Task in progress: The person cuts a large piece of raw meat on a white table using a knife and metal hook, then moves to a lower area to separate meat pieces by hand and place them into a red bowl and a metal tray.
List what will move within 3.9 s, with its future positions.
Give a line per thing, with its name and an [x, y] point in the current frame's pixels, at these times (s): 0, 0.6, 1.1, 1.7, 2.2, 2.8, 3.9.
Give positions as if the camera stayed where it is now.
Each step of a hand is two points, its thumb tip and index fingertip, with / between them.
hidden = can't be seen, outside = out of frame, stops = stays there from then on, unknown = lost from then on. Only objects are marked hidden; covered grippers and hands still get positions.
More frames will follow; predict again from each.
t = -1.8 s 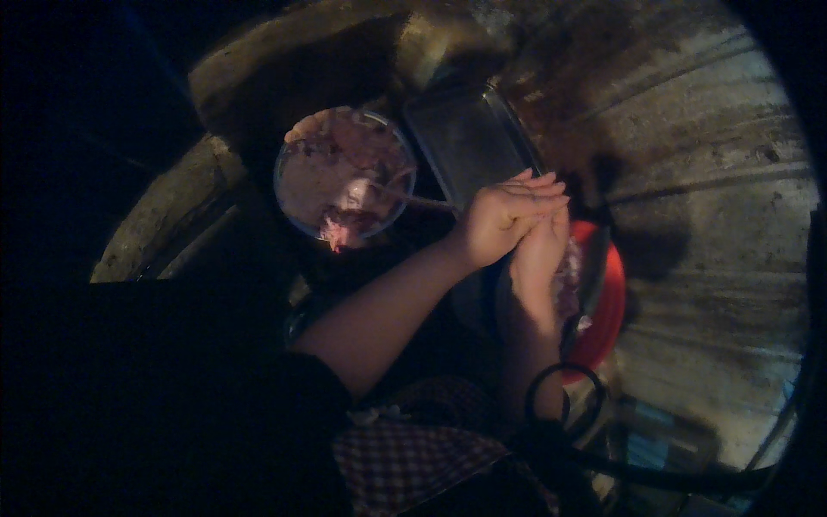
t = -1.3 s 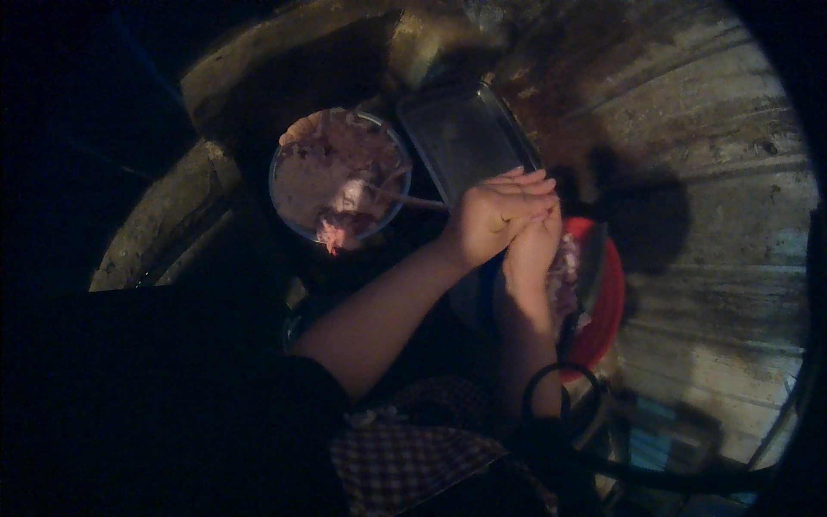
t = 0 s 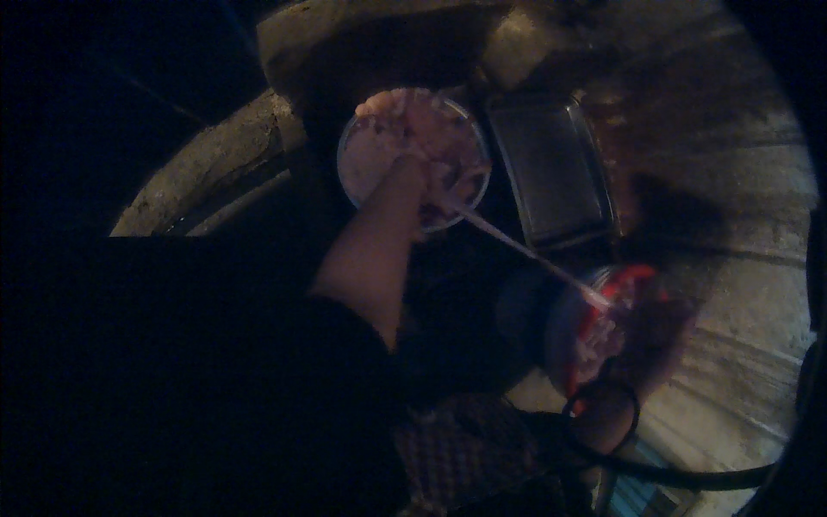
long pink intestine strand: [556, 271] [493, 280] [506, 212] [475, 279] [465, 278] [483, 240] [615, 281]
left hand: [456, 146]/[454, 140] [417, 138]/[408, 127] [386, 123]/[383, 126] [466, 130]/[460, 135] [447, 241]/[448, 240] [471, 249]/[481, 233] [607, 272]/[618, 271]
right hand: [688, 309]/[672, 294] [515, 269]/[511, 265] [516, 194]/[510, 182] [467, 298]/[469, 275] [469, 280]/[462, 277] [500, 234]/[483, 242] [612, 275]/[633, 273]

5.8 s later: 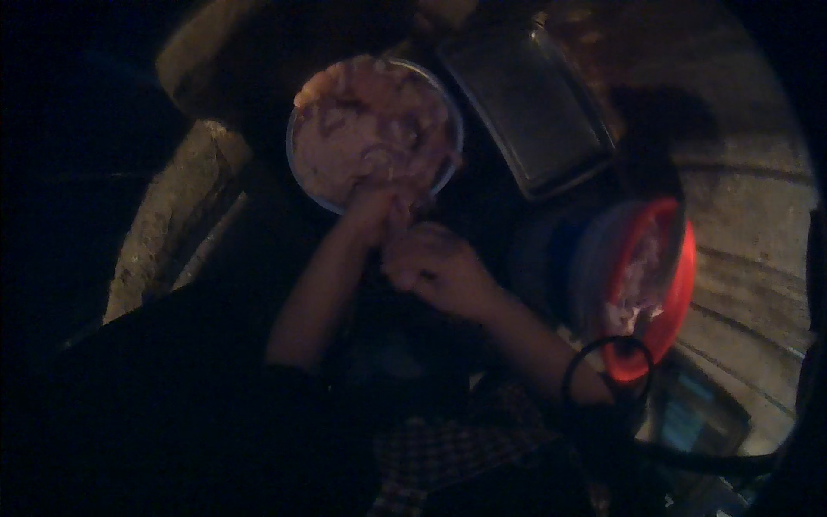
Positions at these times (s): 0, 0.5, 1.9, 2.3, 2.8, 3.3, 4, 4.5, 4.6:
long pink intestine strand: [403, 222] [466, 235] [443, 247] [445, 243] [454, 143] [335, 77] [607, 151] [486, 203] [470, 205]
left hand: [415, 180]/[425, 183] [452, 237]/[464, 232] [379, 147]/[375, 138] [343, 83]/[342, 88] [281, 102]/[285, 102] [299, 23]/[334, 14] [380, 112]/[407, 105] [479, 200]/[478, 191] [492, 240]/[491, 229]
right hand: [395, 280]/[388, 268] [408, 257]/[398, 205] [436, 282]/[431, 267] [445, 286]/[439, 276] [439, 144]/[439, 140] [342, 140]/[356, 75] [726, 139]/[697, 93] [517, 167]/[491, 178] [479, 183]/[456, 194]

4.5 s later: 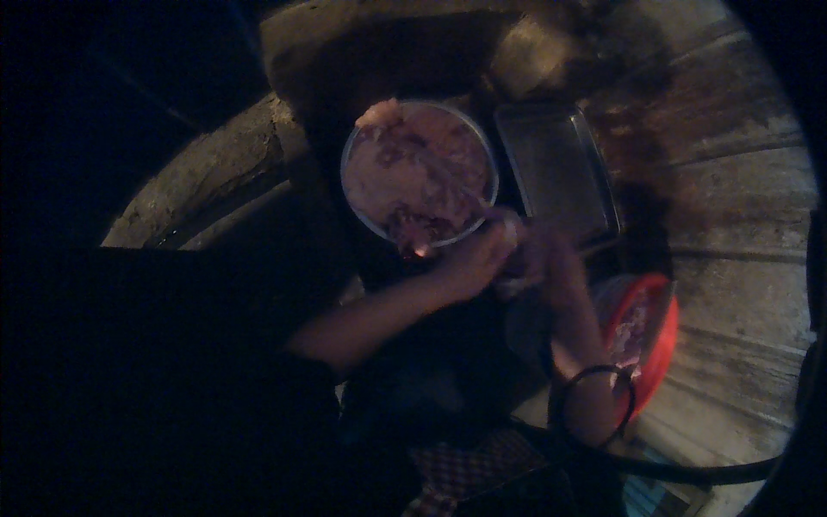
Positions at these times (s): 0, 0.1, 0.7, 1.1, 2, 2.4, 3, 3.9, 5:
long pink intestine strand: [514, 248] [502, 247] [520, 294] [587, 337] [587, 364] [581, 354] [579, 352] [588, 201] [574, 184]
left hand: [510, 244]/[508, 237] [513, 280]/[512, 272] [433, 172]/[445, 169] [421, 162]/[423, 163] [616, 251]/[610, 250] [623, 263]/[599, 273] [630, 274]/[612, 271] [516, 278]/[524, 255] [427, 245]/[430, 238]
right hand: [547, 224]/[522, 229] [516, 229]/[492, 235] [541, 318]/[533, 282] [592, 371]/[597, 336] [603, 394]/[598, 354] [596, 375]/[595, 341] [594, 368]/[593, 339] [643, 171]/[631, 158] [581, 316]/[587, 298]

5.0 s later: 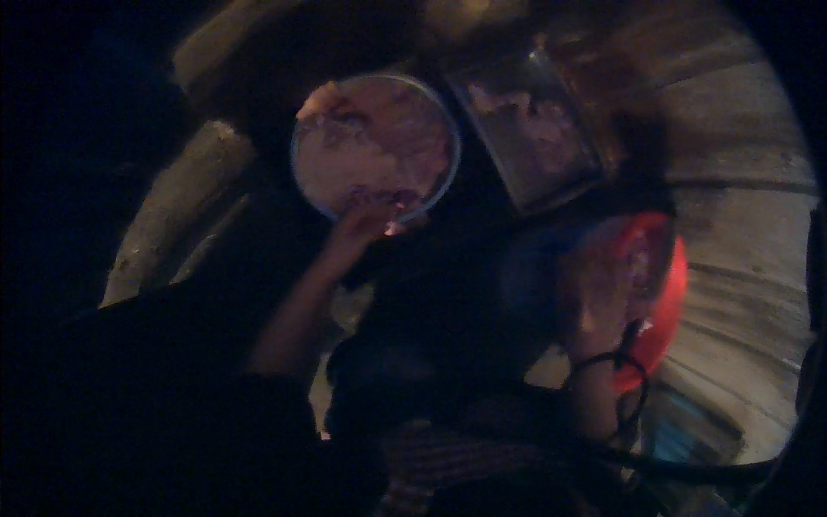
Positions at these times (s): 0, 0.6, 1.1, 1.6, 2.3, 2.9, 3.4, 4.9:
lumpy pale pink intestine piece: hidden hidden hidden hidden hidden hidden [376, 166] [419, 4]
left hand: [386, 225]/[389, 215] [393, 149]/[389, 144] [349, 138]/[344, 125] [412, 225]/[419, 215] [397, 167]/[399, 149] [333, 146]/[333, 131] [410, 180]/[409, 167] unknown
right hand: [565, 279]/[568, 258] [566, 280]/[571, 261] [567, 280]/[572, 263] [559, 275]/[567, 262] [556, 273]/[564, 261] [560, 273]/[565, 265] [559, 275]/[567, 265] [406, 88]/[419, 78]

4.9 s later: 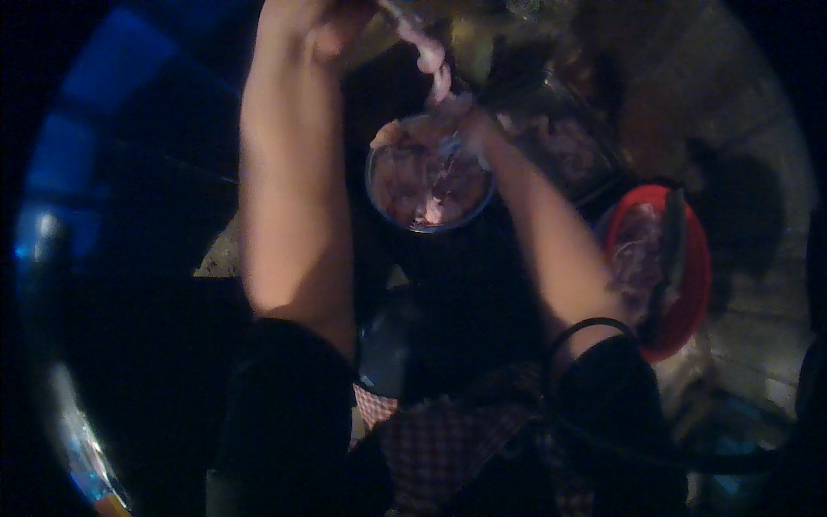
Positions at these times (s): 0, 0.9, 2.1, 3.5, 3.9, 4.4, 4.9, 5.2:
lumpy pale pink intestine piece: [433, 62] [494, 50] [505, 129] [575, 121] [549, 127] stops
left hand: outside [432, 100]/[446, 94] [467, 102]/[474, 96] [457, 211]/[451, 191] [449, 222]/[445, 211] [470, 202]/[466, 197] [443, 203]/[438, 190] [435, 189]/[426, 167]

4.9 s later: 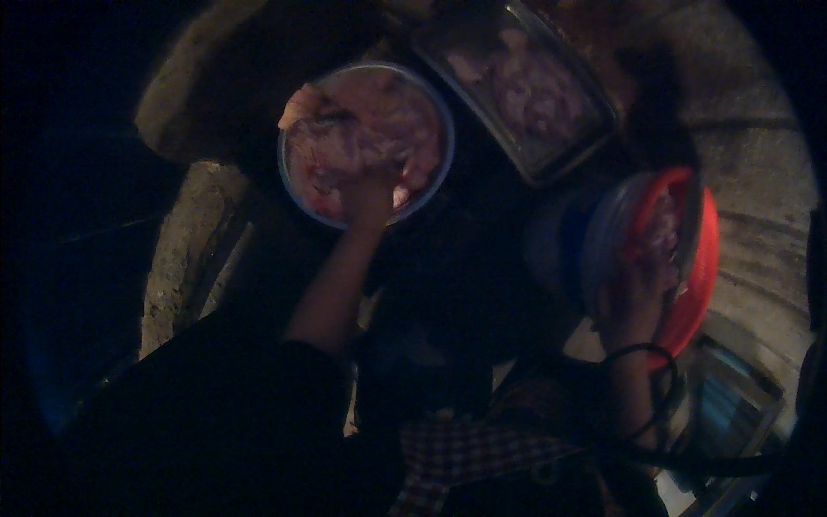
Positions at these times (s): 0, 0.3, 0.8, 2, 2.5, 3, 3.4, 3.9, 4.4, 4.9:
thin reddish intestine strand: hidden hidden hidden hidden hidden [341, 136] [322, 125] [264, 25] [197, 13] [325, 134]
left hand: [389, 179]/[380, 162] [376, 162]/[359, 136] [366, 143]/[359, 127] [394, 208]/[394, 191] [377, 144]/[367, 133] [380, 152]/[383, 146] [336, 124]/[341, 116] unknown

